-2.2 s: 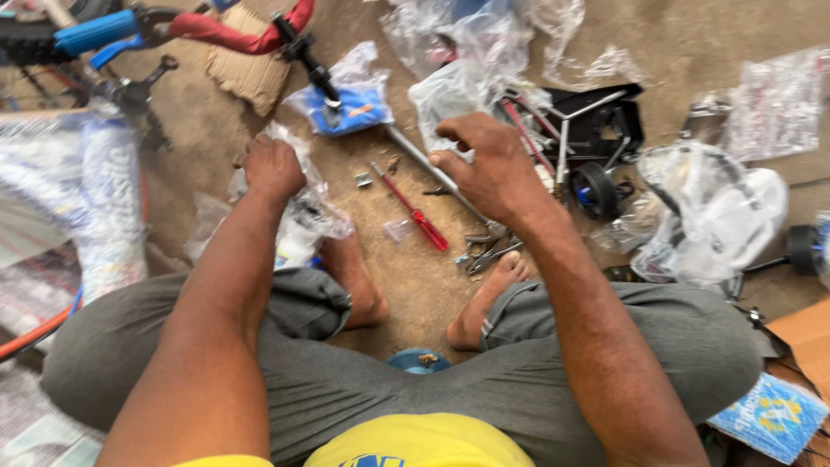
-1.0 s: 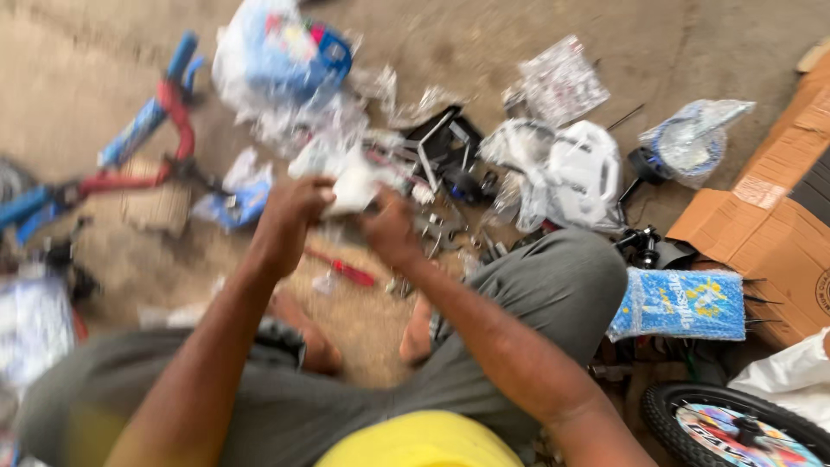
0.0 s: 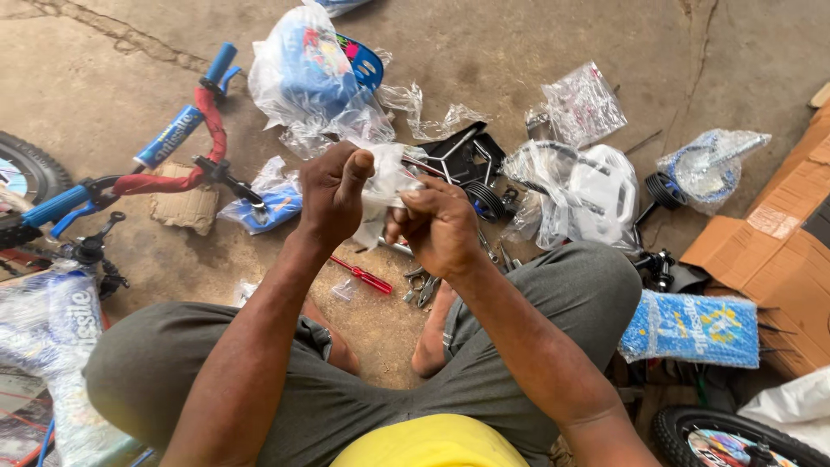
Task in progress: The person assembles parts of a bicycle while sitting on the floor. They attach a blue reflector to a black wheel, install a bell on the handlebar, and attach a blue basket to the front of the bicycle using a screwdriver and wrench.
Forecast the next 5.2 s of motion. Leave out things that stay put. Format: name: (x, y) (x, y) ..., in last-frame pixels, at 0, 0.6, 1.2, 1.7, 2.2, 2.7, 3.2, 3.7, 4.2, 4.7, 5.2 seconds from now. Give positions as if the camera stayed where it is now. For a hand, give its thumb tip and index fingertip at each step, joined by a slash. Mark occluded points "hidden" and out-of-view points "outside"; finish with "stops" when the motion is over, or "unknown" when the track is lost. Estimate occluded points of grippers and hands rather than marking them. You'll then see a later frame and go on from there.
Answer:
clear plastic hardware bag: (383, 188) (404, 179) (391, 188) (384, 162) (370, 194) (374, 182) (372, 179) (375, 190) (378, 181) (355, 159) (374, 235)
left hand: (362, 157)/(362, 175) (406, 190)/(399, 190) (385, 165)/(367, 179) (394, 164)/(382, 168) (355, 160)/(347, 160) (371, 164)/(355, 158) (358, 153)/(347, 172) (351, 163)/(344, 180) (377, 164)/(365, 175) (292, 141)/(284, 150) (389, 189)/(371, 198)
right hand: (413, 191)/(403, 196) (431, 187)/(420, 188) (391, 192)/(392, 209) (399, 174)/(386, 187) (376, 196)/(378, 214) (393, 186)/(411, 210) (393, 165)/(395, 189) (377, 179)/(376, 200) (392, 174)/(399, 189) (419, 148)/(426, 152) (379, 179)/(376, 171)

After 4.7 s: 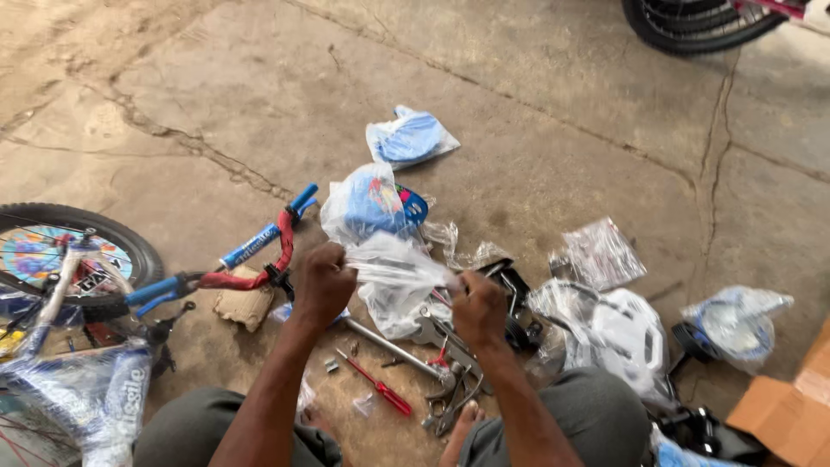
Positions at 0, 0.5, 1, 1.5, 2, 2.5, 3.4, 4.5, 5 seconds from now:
clear plastic hardware bag: (396, 279) (403, 350) (418, 307) (427, 324) (423, 311) (414, 343) (409, 347) (428, 298) (413, 289)
left hand: (347, 259)/(339, 265) (422, 308)/(404, 315) (361, 281)/(400, 280) (408, 303)/(399, 305) (411, 283)/(393, 301) (414, 296)/(398, 307) (415, 307)/(400, 311) (386, 263)/(385, 262) (397, 269)/(395, 273)
right hand: (451, 276)/(457, 279) (413, 299)/(412, 291) (455, 271)/(446, 271) (426, 292)/(416, 291) (410, 295)/(398, 293) (404, 320)/(393, 320) (430, 347)/(425, 350) (477, 251)/(473, 262) (447, 272)/(476, 234)

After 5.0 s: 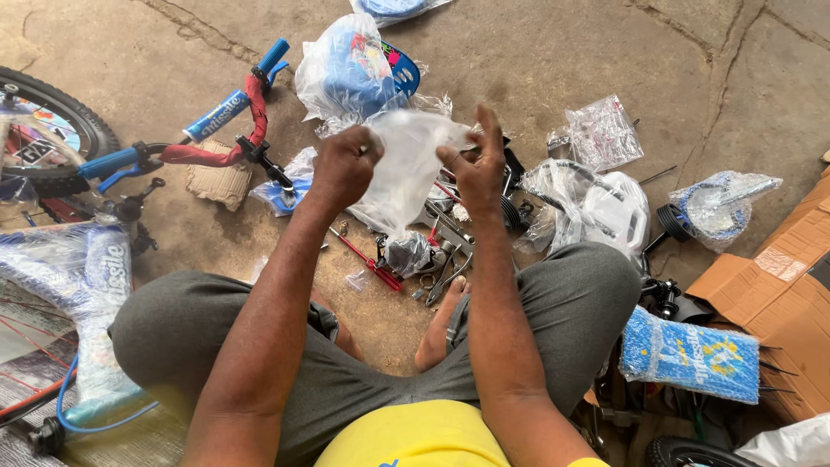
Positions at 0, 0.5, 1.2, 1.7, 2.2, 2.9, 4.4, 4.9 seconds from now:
clear plastic hardware bag: (406, 162) (532, 86) (581, 127) stops
small plastic-wrapped bell: (407, 252) (407, 252) (375, 241) (302, 226) stops
left hand: (387, 143)/(385, 147) (371, 129)/(364, 120) (384, 132)/(377, 133) (380, 136)/(374, 139) (390, 152)/(384, 151) (386, 148)/(381, 133) (418, 183)/(426, 171) (418, 177)/(427, 169)
right hand: (442, 146)/(476, 104) (530, 151)/(509, 151) (369, 226)/(380, 221) (395, 255)/(392, 252) (383, 262)/(395, 255) (378, 211)/(379, 219) (448, 166)/(425, 168) (450, 163)/(429, 163)

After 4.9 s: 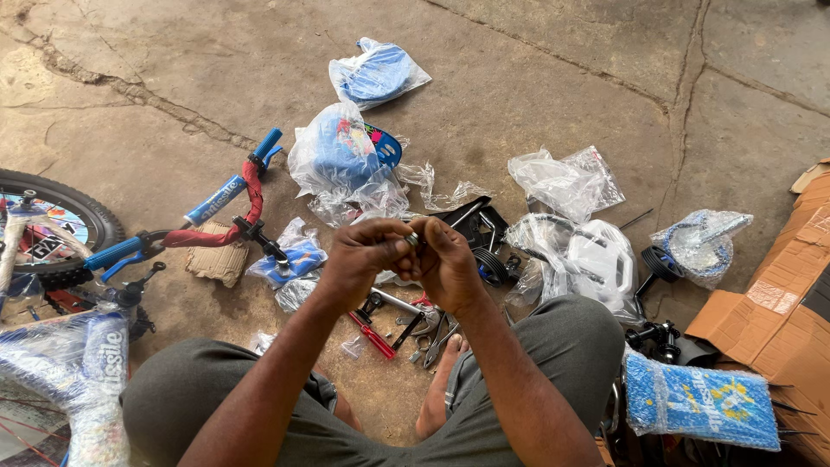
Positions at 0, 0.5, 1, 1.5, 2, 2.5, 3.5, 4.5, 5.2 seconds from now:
small metal bolt with nut: (412, 240) (417, 247) (408, 247) (409, 257) (391, 251) (400, 252) (394, 259) hidden hidden
left hand: (403, 243)/(411, 235) (408, 248)/(416, 237) (404, 243)/(406, 241) (390, 234)/(395, 243) (382, 223)/(405, 241) (394, 229)/(407, 244) (386, 228)/(405, 247) (401, 225)/(413, 242) (387, 223)/(403, 247)
right hand: (431, 228)/(412, 230) (434, 229)/(411, 234) (424, 229)/(415, 236) (398, 255)/(399, 239) (401, 260)/(395, 235) (400, 252)/(404, 246) (403, 259)/(398, 249) (403, 259)/(398, 251) (394, 255)/(394, 250)

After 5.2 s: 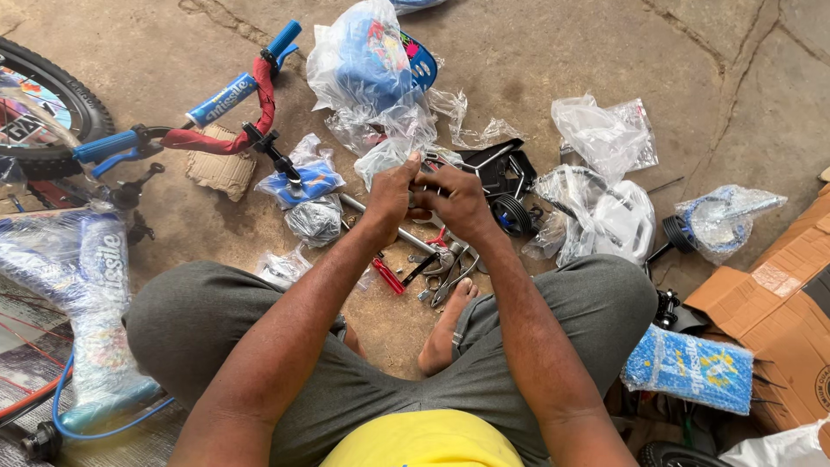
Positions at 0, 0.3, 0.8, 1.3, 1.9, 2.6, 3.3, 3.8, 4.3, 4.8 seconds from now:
small metal bolt with nut: hidden hidden hidden hidden hidden hidden hidden hidden (406, 197) (410, 173)
left hand: (413, 154)/(426, 182) (422, 193)/(412, 210) (424, 226)/(410, 230) (390, 238)/(389, 238) (383, 243)/(384, 243) (390, 243)/(391, 243) (405, 236)/(398, 237) (411, 232)/(401, 234) (409, 203)/(404, 198) (417, 180)/(420, 166)
right hand: (418, 190)/(417, 184) (416, 249)/(412, 243) (411, 257)/(411, 262) (407, 265)/(406, 264) (402, 266)/(407, 269) (428, 239)/(430, 245) (413, 256)/(415, 257) (413, 255)/(419, 262) (410, 182)/(405, 182) (413, 162)/(413, 156)

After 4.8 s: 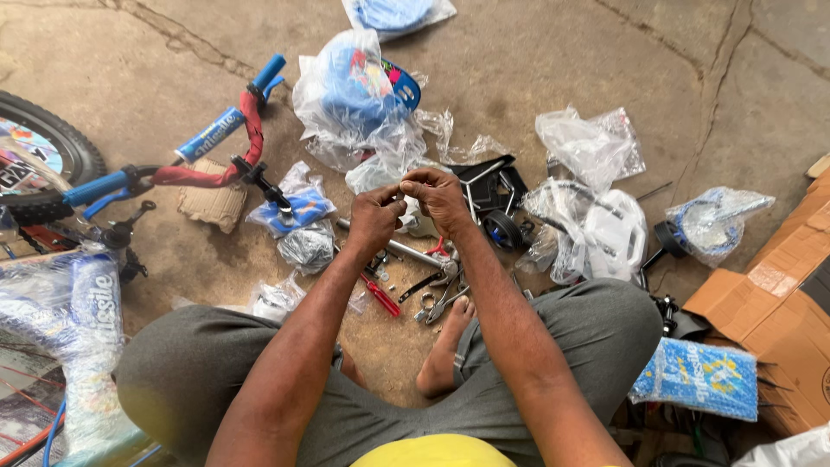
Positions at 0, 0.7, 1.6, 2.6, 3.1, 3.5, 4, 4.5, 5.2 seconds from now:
small metal bolt with nut: (399, 195) (409, 155) hidden hidden hidden hidden hidden hidden hidden
blue plastic bicycle basket: (370, 88) (370, 88) (370, 117) (367, 183) (374, 171) (389, 168) (400, 206) (415, 184) (401, 192)
large clear plastic wrapper: (344, 87) (344, 87) (344, 87) outside outside stops
left hand: (407, 201)/(410, 187) (414, 177)/(411, 146) (394, 220)/(395, 198) (218, 112)/(224, 102) (322, 143)/(366, 131) (396, 168)/(394, 169) (425, 202)/(432, 197) (429, 191)/(413, 191) (439, 193)/(447, 187)
right hand: (401, 184)/(402, 177) (419, 154)/(414, 149) (390, 117)/(398, 110) (385, 287)/(387, 280) (381, 273)/(383, 274) (395, 325)/(393, 323) (442, 209)/(442, 194) (452, 203)/(456, 183) (444, 199)/(448, 181)

